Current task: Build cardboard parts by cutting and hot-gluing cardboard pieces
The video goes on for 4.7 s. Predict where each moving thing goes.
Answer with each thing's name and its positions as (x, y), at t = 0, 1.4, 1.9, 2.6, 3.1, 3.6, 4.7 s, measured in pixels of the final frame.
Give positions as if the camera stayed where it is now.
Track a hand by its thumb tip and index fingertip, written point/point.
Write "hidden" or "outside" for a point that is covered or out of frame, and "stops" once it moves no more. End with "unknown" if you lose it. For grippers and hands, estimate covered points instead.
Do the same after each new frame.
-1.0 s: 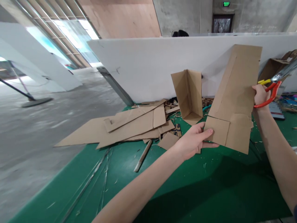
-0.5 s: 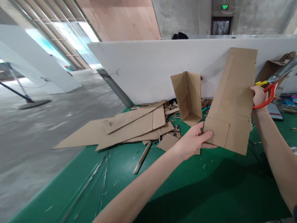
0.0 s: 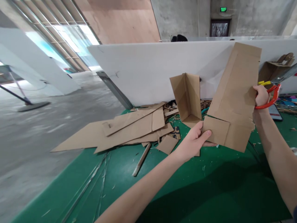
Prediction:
long cardboard sheet: (236, 96) (231, 87) (213, 80) (169, 65) (241, 15) (213, 38) (231, 80)
red and yellow scissors: (276, 83) (267, 76) (269, 74) (239, 98) (233, 103) (212, 112) (221, 131)
small cardboard square template: (216, 131) (207, 94) (159, 64) (104, 68) outside (179, 49) (202, 96)
left hand: (215, 131)/(215, 125) (209, 95)/(205, 92) (158, 74)/(152, 60) (114, 83)/(106, 78) (183, 5)/outside (186, 53)/(172, 42) (202, 100)/(200, 97)
right hand: (253, 87)/(253, 89) (266, 73)/(249, 92) (282, 77)/(244, 102) (240, 110)/(214, 121) (234, 113)/(213, 123) (206, 123)/(206, 123) (213, 141)/(212, 140)

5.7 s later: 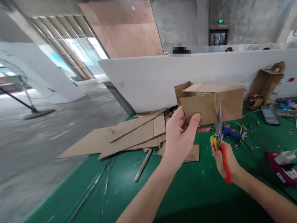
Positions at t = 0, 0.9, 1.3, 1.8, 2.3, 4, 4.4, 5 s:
long cardboard sheet: (223, 94) (226, 95) (227, 93) (226, 96) (223, 96) (248, 143) (247, 140) (182, 53)
red and yellow scissors: (220, 138) (222, 138) (223, 137) (225, 136) (225, 133) hidden (233, 135) (238, 156)
small cardboard square template: (200, 109) (203, 110) (203, 110) (204, 113) (202, 113) (196, 147) stops
left hand: (201, 112)/(200, 108) (205, 114)/(206, 110) (204, 114)/(205, 109) (206, 116)/(206, 109) (203, 116)/(203, 110) (220, 127)/(217, 131) (225, 117)/(225, 118) (160, 65)/(159, 68)
right hand: (213, 148)/(211, 149) (216, 149)/(214, 155) (215, 151)/(216, 154) (219, 145)/(220, 151) (219, 144)/(226, 150) unknown

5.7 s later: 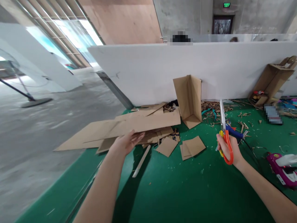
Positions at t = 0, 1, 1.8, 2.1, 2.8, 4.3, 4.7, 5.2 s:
red and yellow scissors: (225, 133) (223, 132) (216, 118) (207, 116) (209, 118) stops
small cut cardboard square: (187, 152) (187, 152) hidden hidden hidden (201, 143) (200, 150) (200, 149)
small cut cardboard square: (167, 147) (170, 144) (196, 146) (197, 151) (202, 150) (186, 135) (189, 137) (189, 139)
left hand: (138, 124)/(135, 133) (173, 150)/(173, 137) (198, 155)/(195, 135) (195, 162)/(197, 141) (201, 161)/(202, 140) (184, 139)/(184, 133) (189, 142)/(186, 133) (190, 147)/(187, 133)
right hand: (216, 136)/(219, 144) (214, 135)/(218, 144) (209, 116)/(211, 123) (204, 118)/(207, 121) (202, 131)/(200, 130) (201, 156)/(203, 151) (200, 165)/(201, 163) (202, 156)/(204, 153)

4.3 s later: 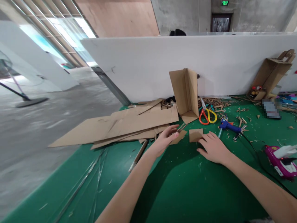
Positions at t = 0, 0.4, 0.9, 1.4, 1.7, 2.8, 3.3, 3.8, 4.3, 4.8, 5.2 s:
blue hot glue gun: (229, 126) (229, 126) (229, 126) (226, 125) (226, 123) (231, 121) (244, 121) (228, 128) (224, 131) (219, 134) (219, 134)
small cut cardboard square: (196, 135) (195, 142) (195, 141) (202, 143) (202, 143) (202, 143) hidden hidden hidden hidden hidden
small cut cardboard square: (181, 128) (184, 130) (185, 132) (193, 142) (194, 143) (188, 132) (202, 146) (203, 136) (194, 138) stops
left hand: (180, 131)/(180, 127) (184, 135)/(182, 127) (186, 140)/(183, 127) (193, 154)/(192, 133) (191, 153)/(196, 135) (184, 136)/(189, 125) (203, 159)/(198, 134) (205, 147)/(200, 127) (196, 148)/(191, 129) (194, 148)/(194, 130) (195, 148)/(194, 130)
right hand: (198, 149)/(199, 145) (196, 159)/(198, 156) (199, 150)/(201, 147) (232, 128)/(232, 122) (231, 127)/(232, 120) (223, 120)/(227, 119) (231, 118)/(233, 117) (218, 129)/(219, 126) unknown

